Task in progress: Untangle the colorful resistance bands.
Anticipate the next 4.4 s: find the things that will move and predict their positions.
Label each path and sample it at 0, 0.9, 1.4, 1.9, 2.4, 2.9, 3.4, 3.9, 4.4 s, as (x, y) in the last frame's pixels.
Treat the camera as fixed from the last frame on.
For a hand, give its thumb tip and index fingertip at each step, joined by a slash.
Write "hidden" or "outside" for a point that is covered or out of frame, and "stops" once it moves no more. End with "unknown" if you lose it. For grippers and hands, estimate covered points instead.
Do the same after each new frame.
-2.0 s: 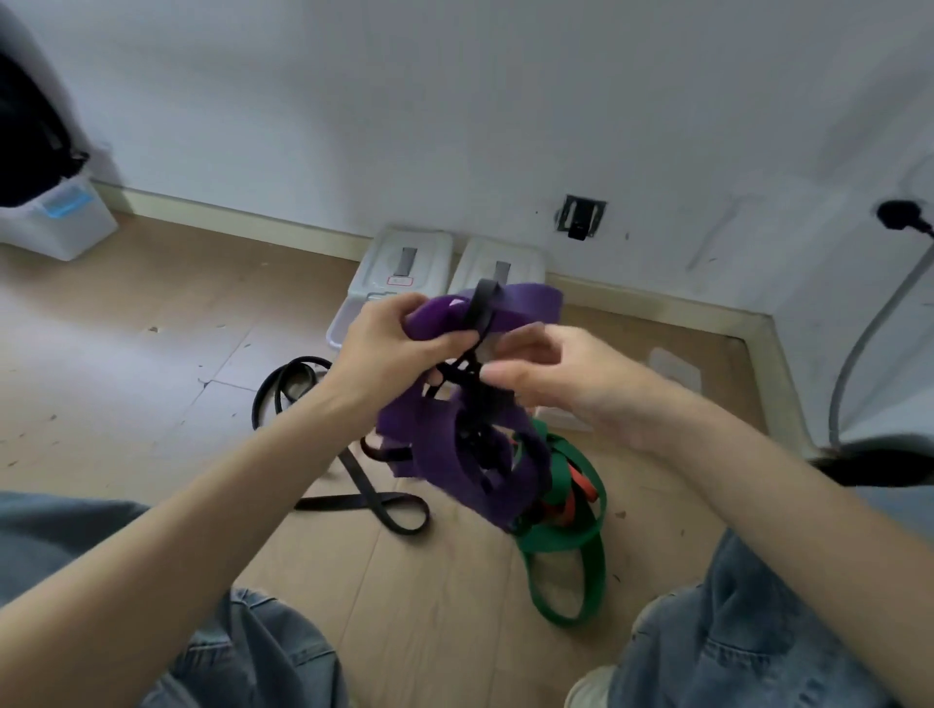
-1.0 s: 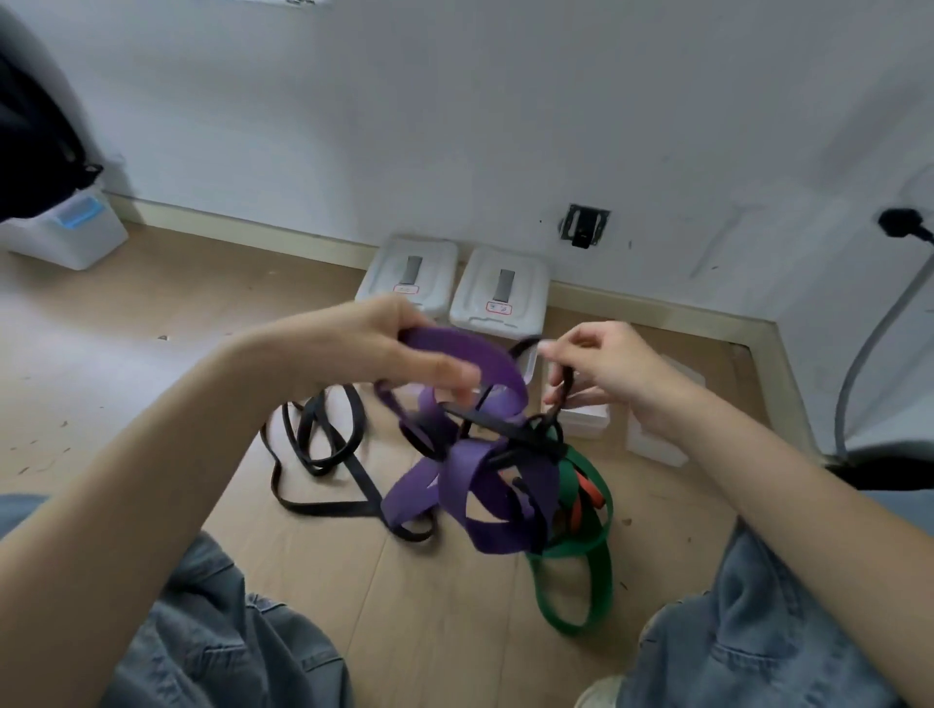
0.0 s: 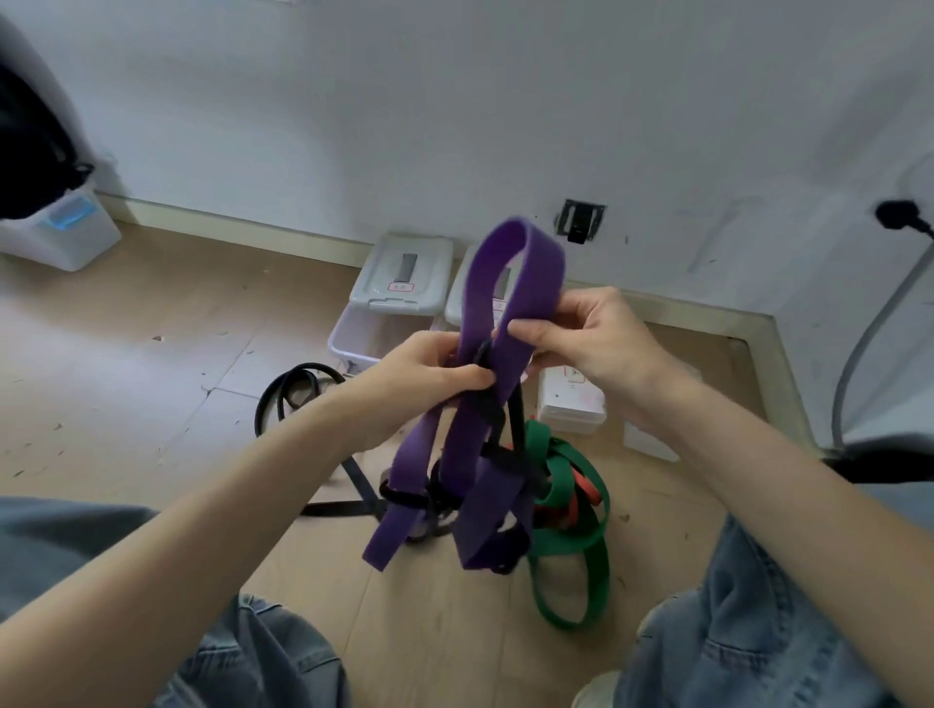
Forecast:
purple resistance band: (470, 423) (468, 365) (488, 423) (498, 443) (502, 409) (442, 460) (488, 438) (514, 455) (466, 395)
black knotted resistance band: (489, 453) (479, 461) (532, 343) (564, 429) (525, 423) (484, 466) (534, 459) (497, 591) (470, 549)
left hand: (491, 375)/(511, 363) (467, 304)/(477, 345) (389, 211)/(415, 277) (507, 394)/(499, 376) (454, 268)/(432, 247) (534, 350)/(519, 323) (449, 304)/(465, 280) (409, 229)/(415, 205) (500, 324)/(490, 320)
right hand: (509, 326)/(499, 311) (558, 397)/(573, 369) (513, 338)/(514, 370) (541, 268)/(535, 322) (507, 304)/(525, 356) (492, 398)/(461, 365) (541, 318)/(512, 301) (478, 407)/(478, 398) (512, 369)/(493, 364)

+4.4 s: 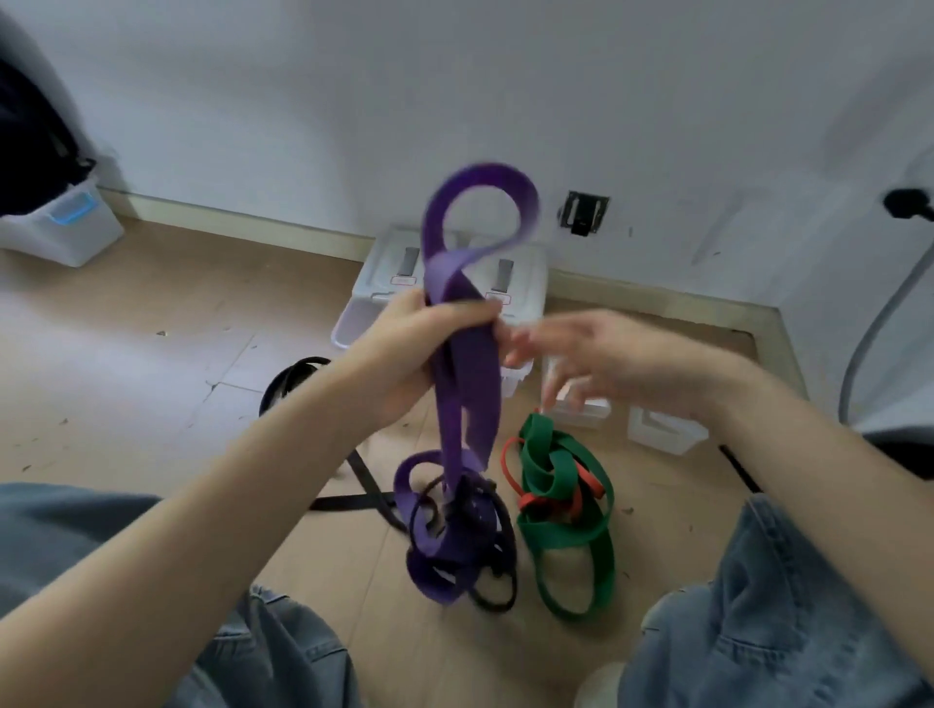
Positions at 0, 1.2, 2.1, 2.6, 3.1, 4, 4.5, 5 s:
purple resistance band: (470, 387) (466, 392) (493, 406) (474, 385) (449, 383) (426, 428) (450, 366) (437, 449)
black knotted resistance band: (474, 540) (490, 421) (526, 443) (534, 414) (400, 455) (388, 495) (396, 518) (447, 539)
left hand: (504, 315)/(494, 311) (436, 207)/(470, 254) (499, 333)/(500, 325) (480, 288)/(493, 294) (438, 202)/(460, 228) (458, 265)/(479, 303) (430, 387)/(435, 387) (480, 345)/(483, 326)
right hand: (516, 360)/(497, 356) (472, 379)/(453, 361) (501, 338)/(518, 338) (503, 342)/(476, 314) (463, 379)/(448, 327) (494, 319)/(499, 294) (539, 319)/(549, 298) (477, 431)/(479, 401)

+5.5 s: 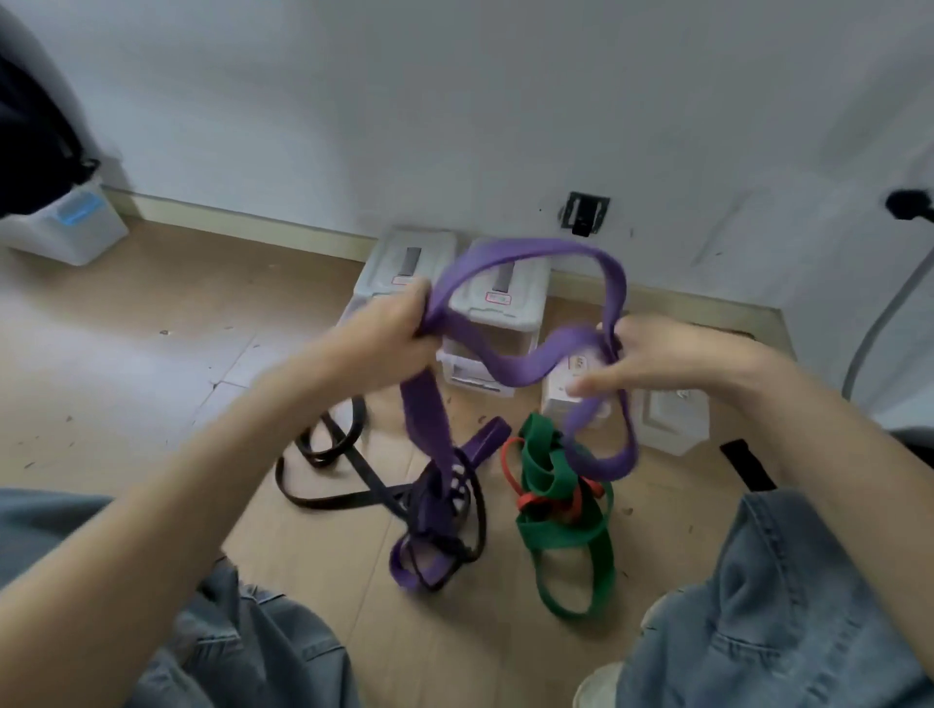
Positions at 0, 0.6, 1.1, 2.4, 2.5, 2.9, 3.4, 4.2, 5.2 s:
purple resistance band: (426, 401) (493, 378) (479, 407) (520, 376) (493, 334) (458, 382) (402, 379) (407, 435) (444, 457)
black knotted resistance band: (450, 526) (429, 552) (405, 476) (400, 475) (391, 485) (481, 478) (478, 458) (475, 408) (489, 373)
left hand: (427, 335)/(428, 322) (469, 460)/(465, 465) (438, 312)/(473, 311) (495, 348)/(489, 329) (461, 407)/(460, 385) (486, 299)/(480, 294) (423, 290)/(412, 310) (503, 375)/(492, 381) (477, 227)/(462, 262)
right hand: (557, 393)/(573, 371) (555, 293)/(556, 262) (523, 401)/(489, 332) (503, 349)/(498, 299) (512, 341)/(516, 308) (548, 336)/(555, 293) (498, 418)/(520, 421) (534, 408)/(501, 374) (494, 323)/(501, 330)

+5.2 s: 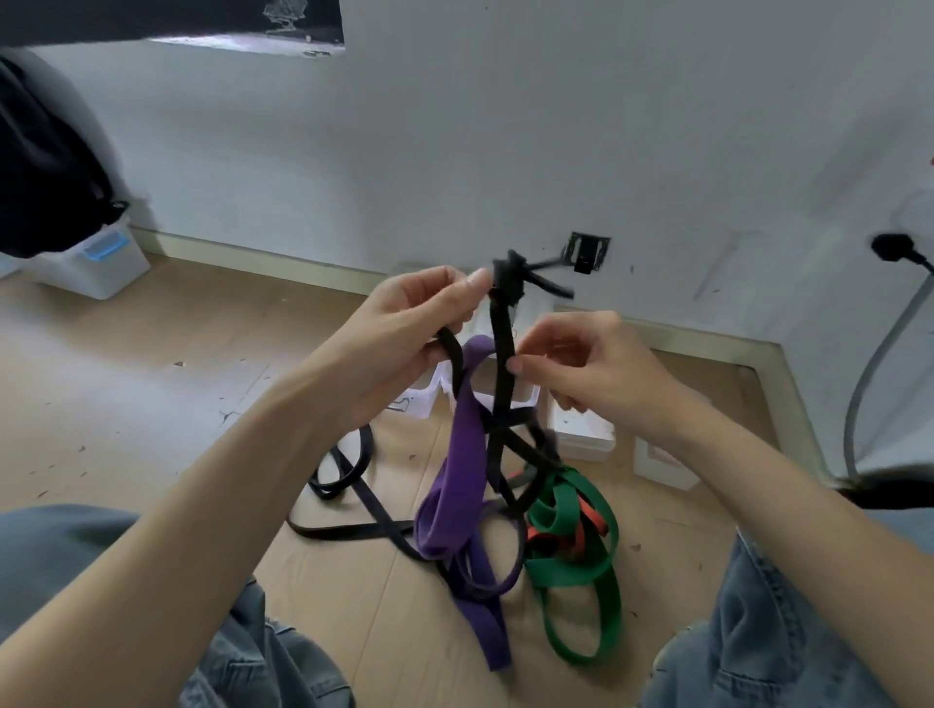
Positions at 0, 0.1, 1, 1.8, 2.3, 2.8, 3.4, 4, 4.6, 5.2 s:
purple resistance band: (457, 489) (453, 490) (460, 520) (418, 491) (432, 535) (404, 504) (415, 497) (438, 466) (441, 462) (456, 452)
black knotted resistance band: (499, 409) (496, 410) (573, 406) (491, 406) (527, 457) (479, 390) (466, 418) (459, 356) (466, 366) (459, 341)
left hand: (488, 276)/(475, 307) (503, 323)/(482, 325) (437, 386)/(446, 371) (472, 320)/(474, 355) (556, 457)/(567, 455) (491, 405)/(487, 380) (497, 346)/(490, 365) (457, 263)/(483, 281) (438, 295)/(451, 284) (427, 338)/(438, 314)
right hand: (503, 362)/(510, 367) (505, 355)/(509, 368) (584, 295)/(594, 326) (542, 372)/(573, 385) (528, 319)/(547, 357) (552, 333)/(577, 354) (497, 391)/(491, 365) (474, 389)/(467, 368) (494, 399)/(492, 328) (581, 294)/(553, 290)

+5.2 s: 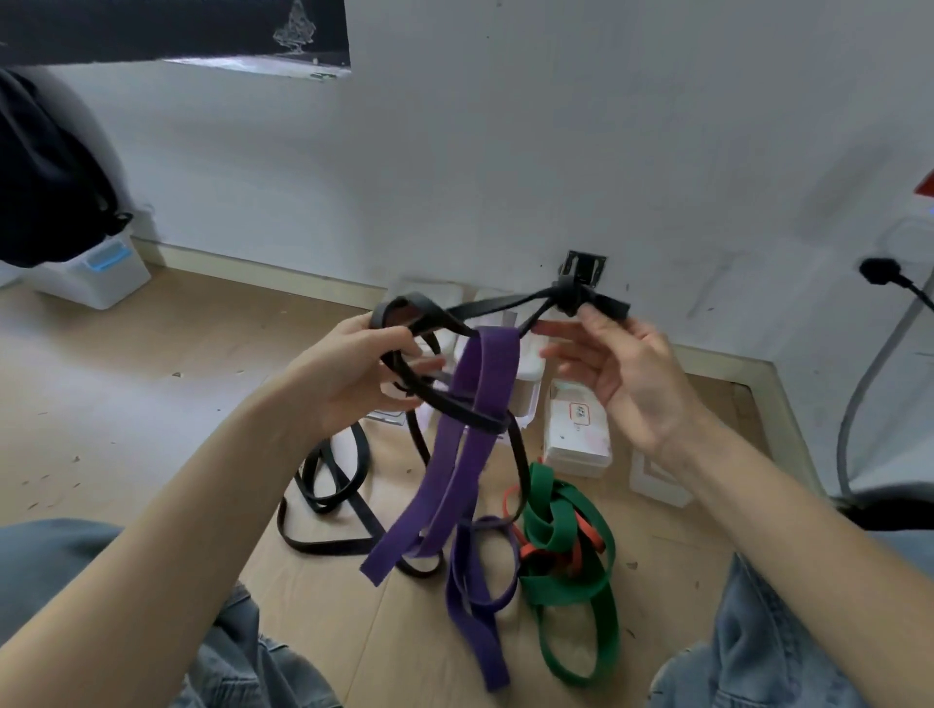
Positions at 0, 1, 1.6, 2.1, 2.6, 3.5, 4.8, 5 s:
purple resistance band: (455, 467) (469, 518) (474, 574) (463, 503) (500, 585) (514, 561) (442, 478) (552, 464)
black knotted resistance band: (460, 358) (497, 336) (508, 405) (485, 354) (551, 437) (556, 423) (472, 457) (472, 485)
left hand: (428, 355)/(439, 331) (445, 335)/(445, 341) (531, 494)/(543, 490) (483, 298)/(515, 308) (540, 459)/(554, 466) (565, 493)/(526, 454) (441, 284)/(444, 269) (462, 367)/(452, 347)
right hand: (578, 315)/(551, 310) (555, 324)/(518, 342) (553, 321)/(553, 350) (481, 421)/(468, 428) (595, 294)/(614, 324) (581, 269)/(585, 311) (492, 388)/(493, 381) (583, 297)/(560, 311)

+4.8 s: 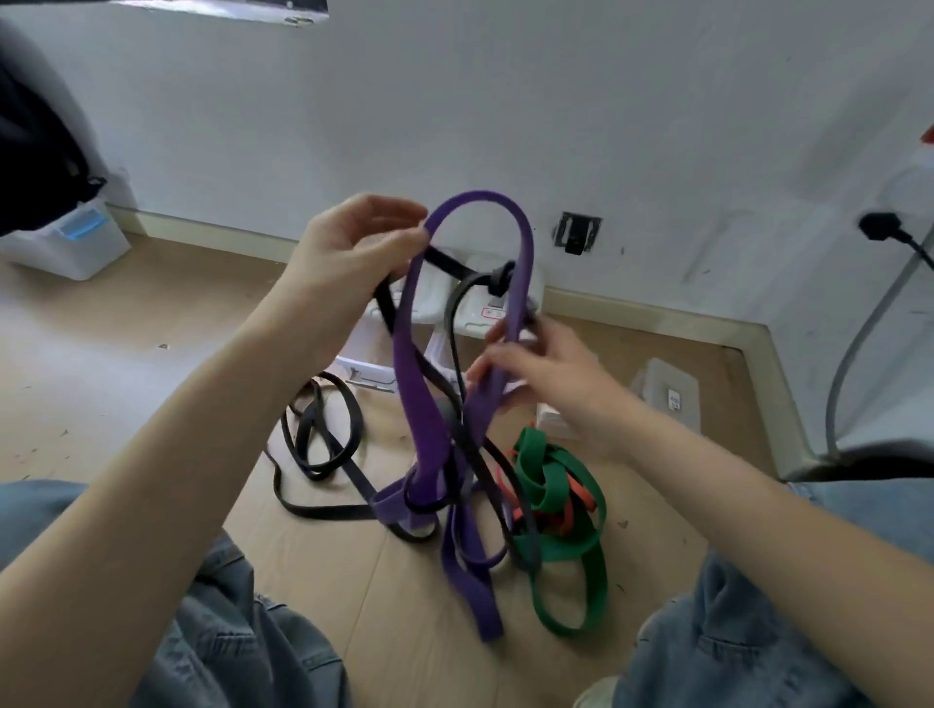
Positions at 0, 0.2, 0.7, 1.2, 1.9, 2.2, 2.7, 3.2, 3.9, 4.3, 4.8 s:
purple resistance band: (430, 438) (542, 423) (468, 411) (456, 354) (445, 335) (469, 392) (454, 340) (460, 357) (434, 334) (433, 361) (517, 410)
black knotted resistance band: (460, 416) (461, 445) (416, 514) (409, 479) (427, 504) (400, 563) (442, 529) (472, 482) (475, 446) (457, 472) (436, 499)
left hand: (424, 236)/(427, 220) (449, 327)/(439, 306) (492, 323)/(471, 299) (507, 227)/(508, 258) (463, 236)/(472, 276) (519, 321)/(523, 333) (472, 205)/(496, 247) (493, 284)/(509, 277) (429, 233)/(427, 257) (475, 244)/(488, 264) (399, 415)/(369, 398)
right hand: (480, 348)/(481, 341) (575, 250)/(550, 265) (561, 235)/(541, 257) (492, 352)/(434, 371) (496, 363)/(474, 342) (471, 354)/(468, 347) (443, 419)/(435, 411) (465, 351)/(466, 344) (555, 434)/(558, 438) (453, 378)/(454, 350) (546, 285)/(555, 292)

